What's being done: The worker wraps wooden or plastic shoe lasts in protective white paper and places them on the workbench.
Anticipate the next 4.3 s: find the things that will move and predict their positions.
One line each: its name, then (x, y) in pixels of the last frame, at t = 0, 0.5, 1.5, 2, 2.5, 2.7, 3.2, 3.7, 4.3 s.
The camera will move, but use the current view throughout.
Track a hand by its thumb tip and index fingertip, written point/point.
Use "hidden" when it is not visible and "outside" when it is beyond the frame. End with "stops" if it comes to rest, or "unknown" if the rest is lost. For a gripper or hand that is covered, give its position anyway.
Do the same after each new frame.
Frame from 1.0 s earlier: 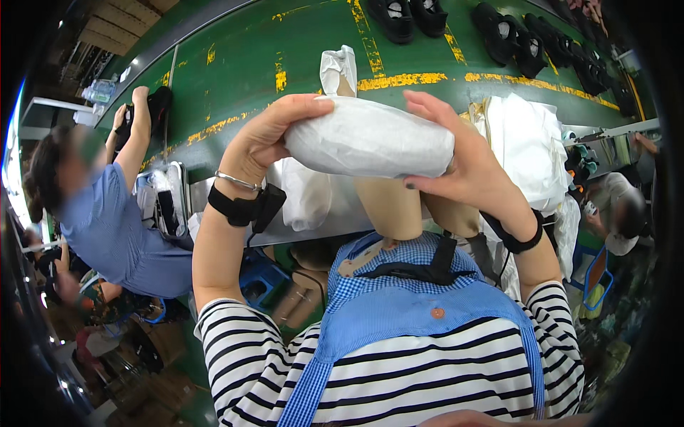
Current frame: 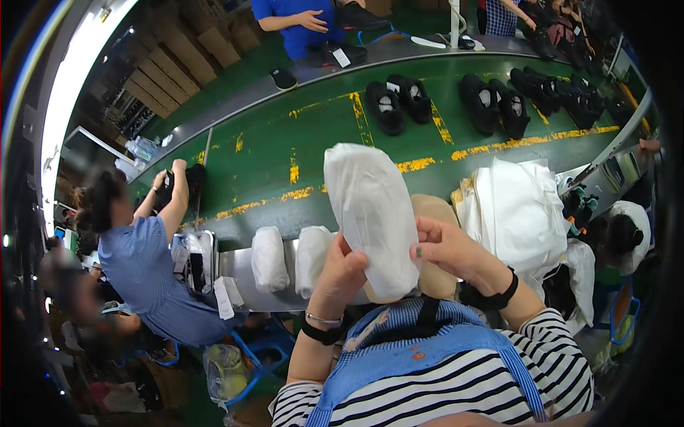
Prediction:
white paper-wrapped shoe last: (372, 219) (387, 234) (400, 223) (434, 203) (478, 212) (477, 218) (468, 216) (409, 204) (422, 219)
white paper-wrapped shoe last: (329, 169) (329, 169) (329, 169) (329, 169) (329, 169) (323, 174) (311, 139) (415, 311) (430, 317)
left hand: (362, 255)/(371, 216) (392, 254)/(393, 231) (402, 227)/(397, 215) (386, 162)/(365, 137) (325, 123)/(299, 111) (341, 178)/(319, 168) (306, 154)/(317, 149) (369, 306)/(406, 294) (365, 296)/(370, 267)
right hand: (411, 250)/(396, 224) (421, 266)/(416, 242) (430, 251)/(427, 221) (451, 231)/(455, 208) (490, 237)/(496, 220) (490, 241)/(497, 226) (483, 232)/(490, 215) (436, 236)/(441, 206) (451, 269)/(449, 238)

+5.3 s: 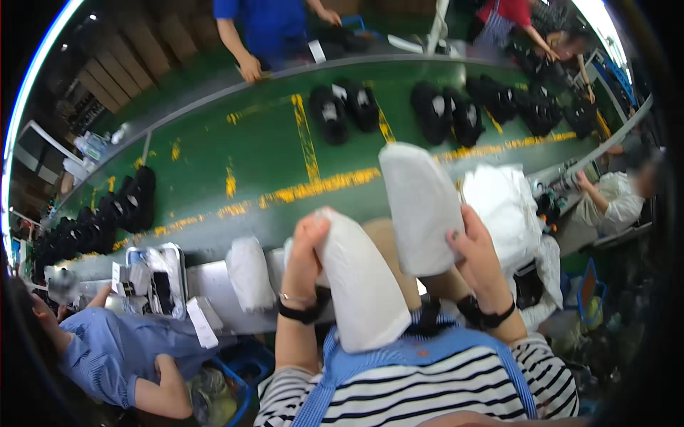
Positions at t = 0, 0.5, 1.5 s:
white paper-wrapped shoe last: (421, 209) (412, 242) (462, 303)
white paper-wrapped shoe last: (359, 283) (386, 308) (436, 357)
left hand: (326, 227)/(341, 226) (362, 234)/(363, 215) (409, 348)/(389, 315)
right hand: (450, 235)/(445, 210) (449, 257)/(431, 234) (455, 293)/(440, 279)

